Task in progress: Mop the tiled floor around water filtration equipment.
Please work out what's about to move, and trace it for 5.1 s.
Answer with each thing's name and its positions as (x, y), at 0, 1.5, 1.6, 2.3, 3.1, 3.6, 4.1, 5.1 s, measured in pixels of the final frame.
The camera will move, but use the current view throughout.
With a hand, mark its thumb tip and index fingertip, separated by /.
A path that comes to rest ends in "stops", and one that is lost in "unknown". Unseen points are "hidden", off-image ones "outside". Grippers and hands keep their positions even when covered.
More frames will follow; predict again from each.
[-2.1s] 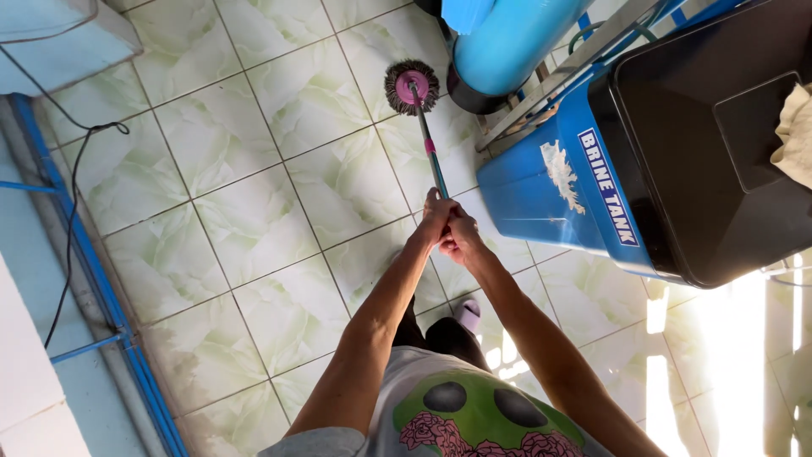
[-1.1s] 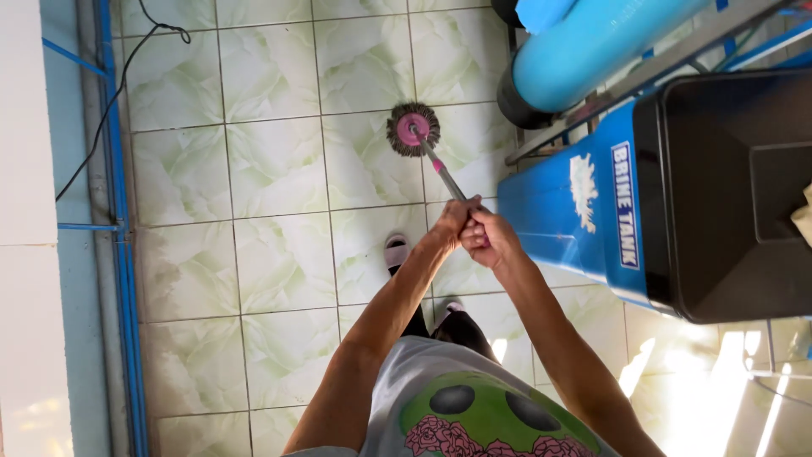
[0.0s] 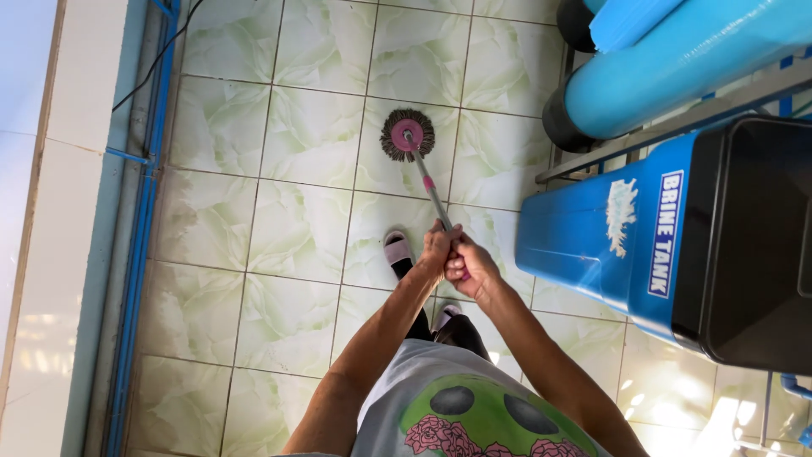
pink and gray spin mop: (428, 183) (354, 140) (346, 135) (340, 211) (323, 147) (294, 119) (218, 78) (189, 178)
left hand: (458, 226)/(448, 225) (392, 173)/(384, 174) (382, 168)/(372, 167) (380, 231)/(387, 241) (389, 173)/(399, 183) (356, 143)/(366, 154) (277, 102)/(291, 109) (249, 196)/(245, 197)
right hand: (453, 241)/(451, 233) (389, 179)/(391, 185) (377, 172)/(381, 181) (382, 247)/(385, 243) (381, 178)/(375, 173) (354, 153)/(348, 150) (268, 101)/(270, 106) (236, 199)/(242, 212)

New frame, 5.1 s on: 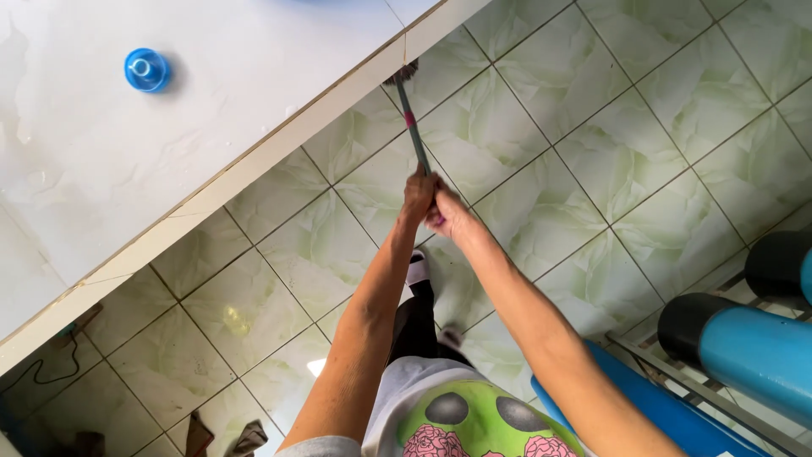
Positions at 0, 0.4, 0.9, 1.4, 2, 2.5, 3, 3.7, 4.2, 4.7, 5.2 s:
pink and gray spin mop: (410, 121) (411, 226) (401, 287) (347, 227) (355, 242) (451, 188) (445, 190) (387, 262) (330, 300) (361, 306) (457, 267)
left hand: (434, 174)/(425, 167) (432, 284)/(417, 266) (415, 340)/(415, 336) (325, 282)/(324, 289) (299, 304)/(302, 312) (395, 240)/(408, 240) (406, 258)/(408, 254) (322, 269)/(335, 284) (278, 298)/(294, 317) (320, 304)/(326, 321) (418, 278)/(411, 298)
right hand: (433, 176)/(430, 192) (431, 298)/(424, 307) (410, 358)/(407, 360) (352, 283)/(347, 283) (316, 278)/(312, 279) (405, 231)/(389, 239) (358, 243)/(374, 238) (284, 286)/(300, 293) (212, 325)/(253, 327) (260, 338)/(286, 346) (392, 317)/(405, 324)

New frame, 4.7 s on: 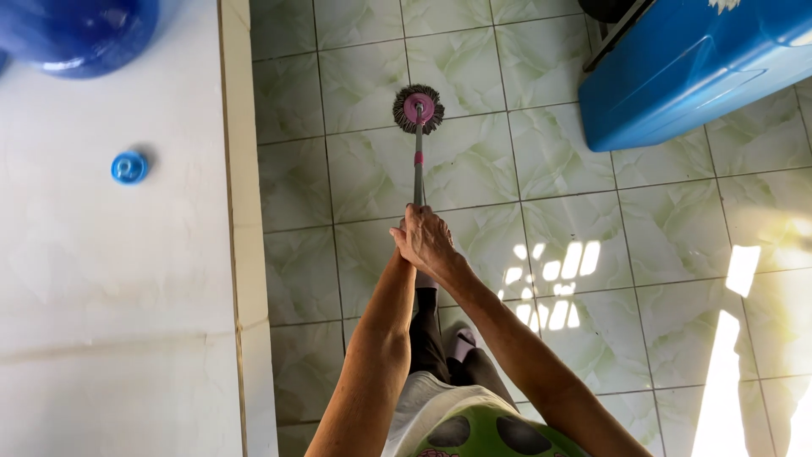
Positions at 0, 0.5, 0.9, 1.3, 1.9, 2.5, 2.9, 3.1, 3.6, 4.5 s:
pink and gray spin mop: (419, 157) (439, 91) (467, 136) (472, 134) (464, 39) (555, 148) (585, 161) (586, 127) (582, 28) (646, 161)
left hand: (406, 213)/(423, 219) (439, 147)/(452, 164) (483, 187)/(482, 196) (494, 175)/(486, 171) (477, 88)/(468, 91) (563, 202)/(543, 193) (594, 212)/(579, 210) (593, 183)/(579, 182) (587, 82)/(573, 82) (658, 227)/(632, 215)
right hand: (392, 232)/(411, 220) (443, 144)/(456, 142) (483, 188)/(480, 194) (495, 178)/(498, 183) (478, 85)/(477, 81) (564, 213)/(559, 204) (603, 221)/(594, 207) (600, 194)/(594, 175) (597, 78)/(589, 68) (685, 234)/(671, 221)

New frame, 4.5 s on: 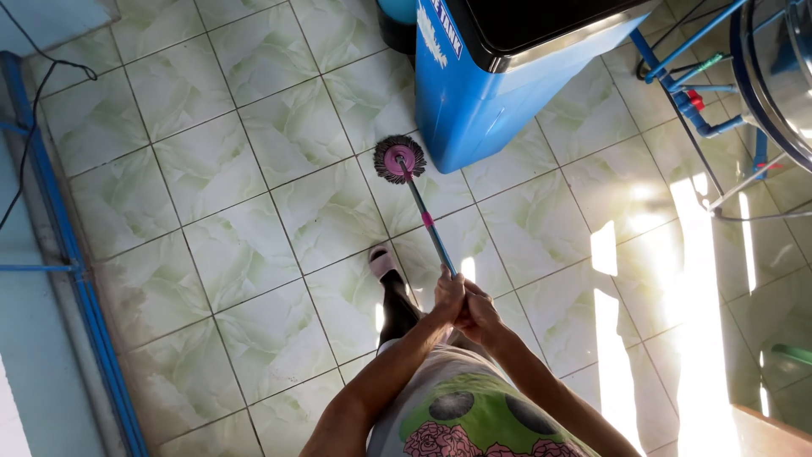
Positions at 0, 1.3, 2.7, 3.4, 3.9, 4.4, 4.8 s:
pink and gray spin mop: (426, 218) (367, 102) (335, 228) (342, 233) (344, 243) (339, 228) (330, 229)
left hand: (459, 274)/(443, 263) (404, 144)/(413, 163) (419, 248)/(404, 245) (399, 235)/(395, 237) (390, 225)/(392, 228) (400, 203)/(402, 208) (385, 213)/(383, 220)
right hand: (462, 289)/(451, 277) (406, 151)/(397, 146) (396, 254)/(385, 249) (409, 243)/(392, 240) (403, 236)/(396, 231) (418, 206)/(398, 203) (404, 222)/(383, 217)

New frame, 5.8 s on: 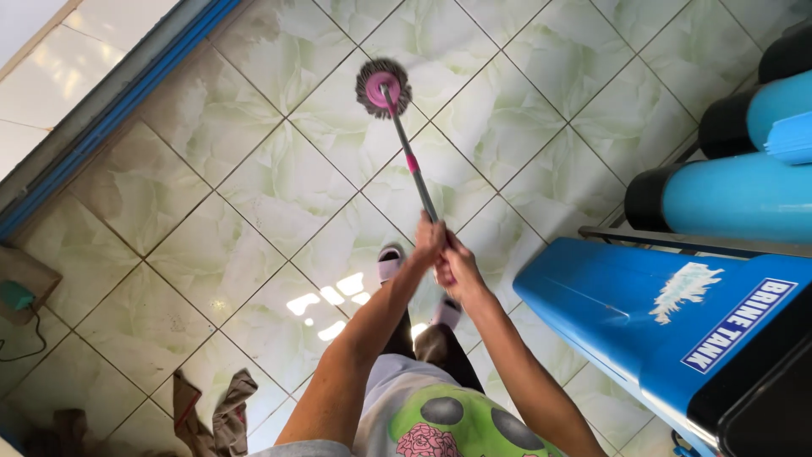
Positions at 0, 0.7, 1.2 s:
pink and gray spin mop: (412, 163) (424, 147) (398, 187)
left hand: (441, 220)/(429, 215) (449, 197)/(442, 196) (436, 236)/(429, 230)
right hand: (442, 245)/(440, 226) (450, 224)/(446, 212) (442, 263)/(435, 243)

